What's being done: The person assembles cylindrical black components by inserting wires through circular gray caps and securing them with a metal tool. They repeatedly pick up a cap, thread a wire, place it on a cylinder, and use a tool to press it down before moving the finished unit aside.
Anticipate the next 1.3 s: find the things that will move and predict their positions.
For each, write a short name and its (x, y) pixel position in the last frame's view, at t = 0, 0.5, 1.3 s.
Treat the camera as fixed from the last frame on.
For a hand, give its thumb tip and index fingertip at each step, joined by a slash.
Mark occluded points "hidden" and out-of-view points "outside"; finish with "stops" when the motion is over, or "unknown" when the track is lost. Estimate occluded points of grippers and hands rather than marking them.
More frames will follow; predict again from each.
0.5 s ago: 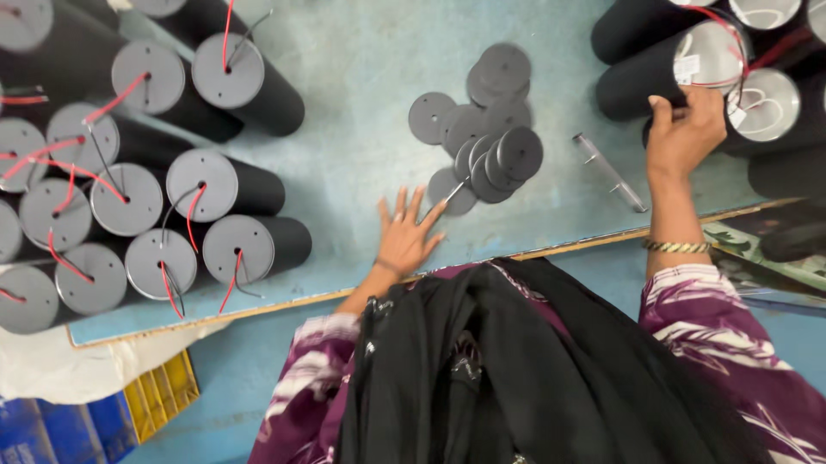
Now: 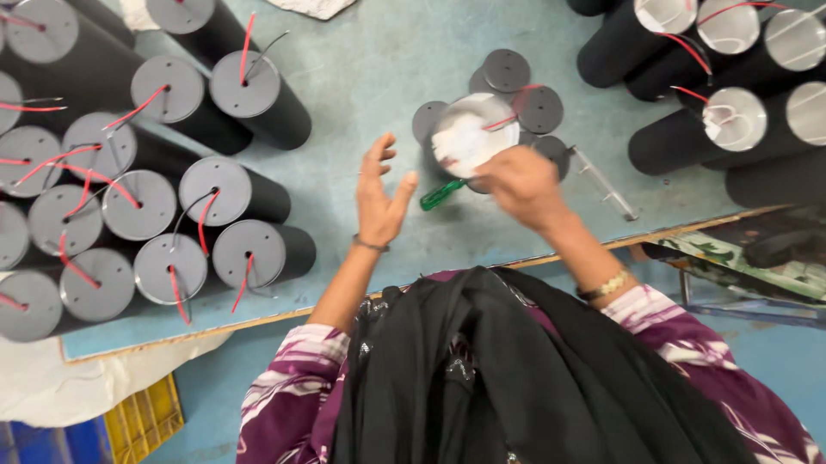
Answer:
black cylinder with open top and wires: (475, 139) (360, 207) (363, 205)
gray circular cap: (467, 136) (470, 126) (441, 111)
left hand: (415, 176)/(388, 135) (354, 187)/(345, 168) (383, 148)/(387, 127)
right hand: (482, 182)/(482, 172) (432, 158)/(431, 140) (440, 121)/(426, 80)

